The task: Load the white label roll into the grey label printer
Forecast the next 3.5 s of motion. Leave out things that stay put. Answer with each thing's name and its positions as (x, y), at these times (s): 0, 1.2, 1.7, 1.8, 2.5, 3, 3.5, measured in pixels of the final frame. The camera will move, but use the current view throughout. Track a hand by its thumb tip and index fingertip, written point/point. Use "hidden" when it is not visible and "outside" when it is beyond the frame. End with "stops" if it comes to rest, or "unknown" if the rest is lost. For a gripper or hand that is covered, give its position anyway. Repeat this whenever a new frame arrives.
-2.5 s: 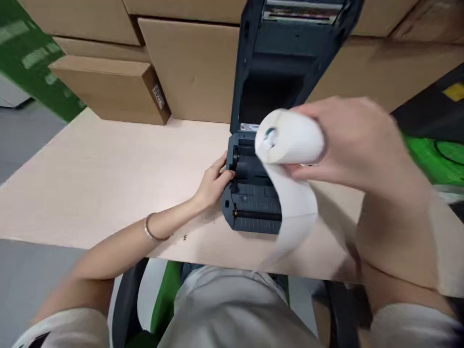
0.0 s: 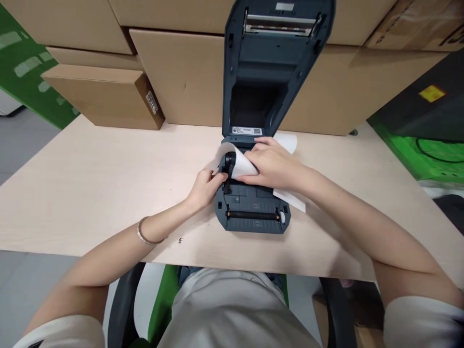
grey label printer's hinged lid: (270, 60) (270, 60) (270, 60) (270, 60) (270, 57) (276, 140) (256, 177)
left hand: (227, 175)/(232, 159) (235, 173)/(230, 155) (252, 238)/(258, 221) (251, 231)/(262, 223) (247, 246)/(248, 243) (246, 243)/(244, 255) (248, 235)/(262, 229)
right hand: (237, 178)/(248, 173) (260, 232)/(248, 225) (290, 213)/(289, 181) (291, 210)/(286, 183) (360, 2)/outside (316, 147)/(302, 124) (268, 223)/(268, 197)

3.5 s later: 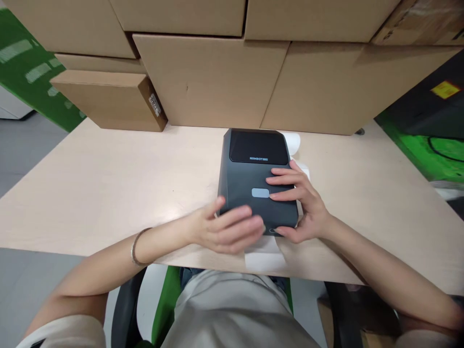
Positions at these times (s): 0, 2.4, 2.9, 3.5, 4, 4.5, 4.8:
large white label roll: (292, 143) (292, 143) (292, 143) (292, 143) (282, 143) (318, 145) (242, 168)
small white paper roll with black core: hidden hidden (314, 123) (312, 153) hidden hidden hidden
grey label printer's hinged lid: (257, 179) (270, 60) stops
left hand: (250, 238)/(264, 231) (227, 176)/(234, 150) (226, 175)/(236, 148) (226, 175)/(236, 152) (226, 175)/(236, 149) stops

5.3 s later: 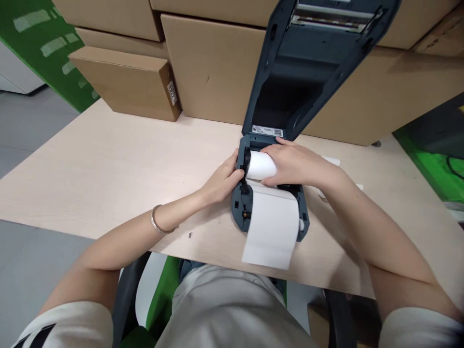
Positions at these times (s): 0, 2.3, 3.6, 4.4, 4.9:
grey label printer's hinged lid: (310, 56) (280, 180) (276, 180) (278, 180) (292, 122)
left hand: (243, 172)/(252, 148) (252, 163)/(223, 140) (258, 220)/(266, 167) (248, 218)/(264, 165) (244, 160)/(246, 146)
right hand: (264, 180)/(258, 165) (301, 227)/(301, 203) (285, 230)/(285, 195) (275, 234)/(286, 202) unknown

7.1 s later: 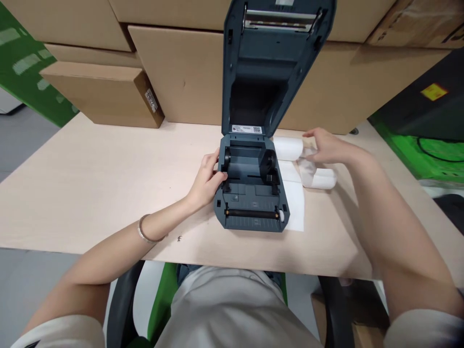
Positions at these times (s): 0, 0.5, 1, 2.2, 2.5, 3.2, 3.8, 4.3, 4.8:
small white paper roll with black core: (310, 153) (327, 138) hidden (244, 170) stops
left hand: (222, 174)/(226, 148) (223, 174)/(225, 147) (224, 175)/(227, 148) (228, 175)/(224, 147) (229, 174)/(223, 147) (243, 244)/(259, 219) (245, 234)/(257, 220) (240, 231)/(258, 216) (244, 233)/(263, 216)
right hand: (299, 157)/(298, 140) (320, 147)/(311, 140) unknown

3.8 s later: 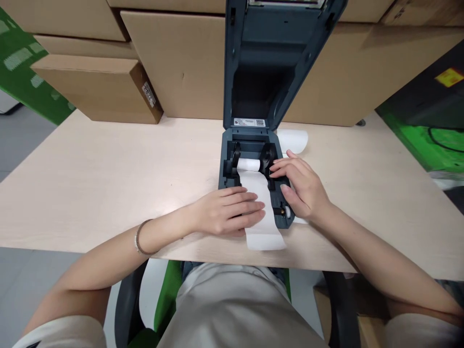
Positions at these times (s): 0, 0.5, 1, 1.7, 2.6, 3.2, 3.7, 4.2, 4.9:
grey label printer's hinged lid: (273, 48) (273, 48) (273, 48) (273, 48) (273, 48) (273, 49) (291, 47) (263, 172) (262, 173)
left hand: (251, 231)/(263, 216) (244, 228)/(263, 212) (249, 230)/(269, 212) (253, 226)/(262, 220) (250, 228)/(261, 223) (254, 226)/(262, 224) (247, 244)/(254, 244) (241, 231)/(251, 201) (249, 237)/(261, 201)
right hand: (280, 186)/(270, 181) (280, 185)/(270, 180) (282, 187)/(268, 180) (281, 185)/(271, 180) (283, 187)/(268, 179) (329, 37)/(341, 2) outside (282, 217)/(286, 191) (269, 228)/(277, 189)

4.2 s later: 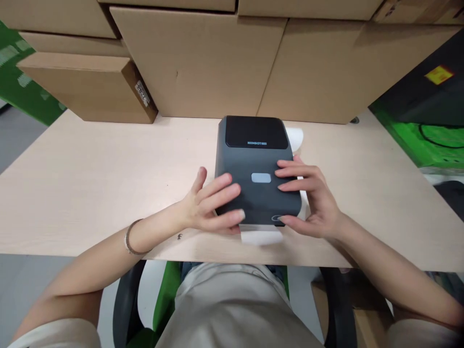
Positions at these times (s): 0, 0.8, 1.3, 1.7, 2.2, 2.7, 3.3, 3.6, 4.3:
large white label roll: (294, 138) (294, 138) (294, 138) (294, 138) (294, 138) (294, 138) (294, 138) (294, 138) (323, 145)
small white paper roll with black core: (245, 164) (245, 164) (245, 164) (245, 164) (245, 164) (280, 158) (313, 152) stops
grey label printer's hinged lid: (258, 170) (257, 171) (258, 172) (282, 74) (267, 38) stops
left hand: (238, 230)/(247, 200) (246, 236)/(257, 200) (243, 243)/(262, 194) (220, 158)/(207, 131) (230, 169)/(224, 136) (223, 168)/(226, 137) (224, 168)/(229, 136) stops
right hand: (277, 215)/(281, 189) (265, 226)/(271, 187) (260, 224)/(262, 190) (334, 55)/(325, 26) (258, 81)/(249, 80) unknown

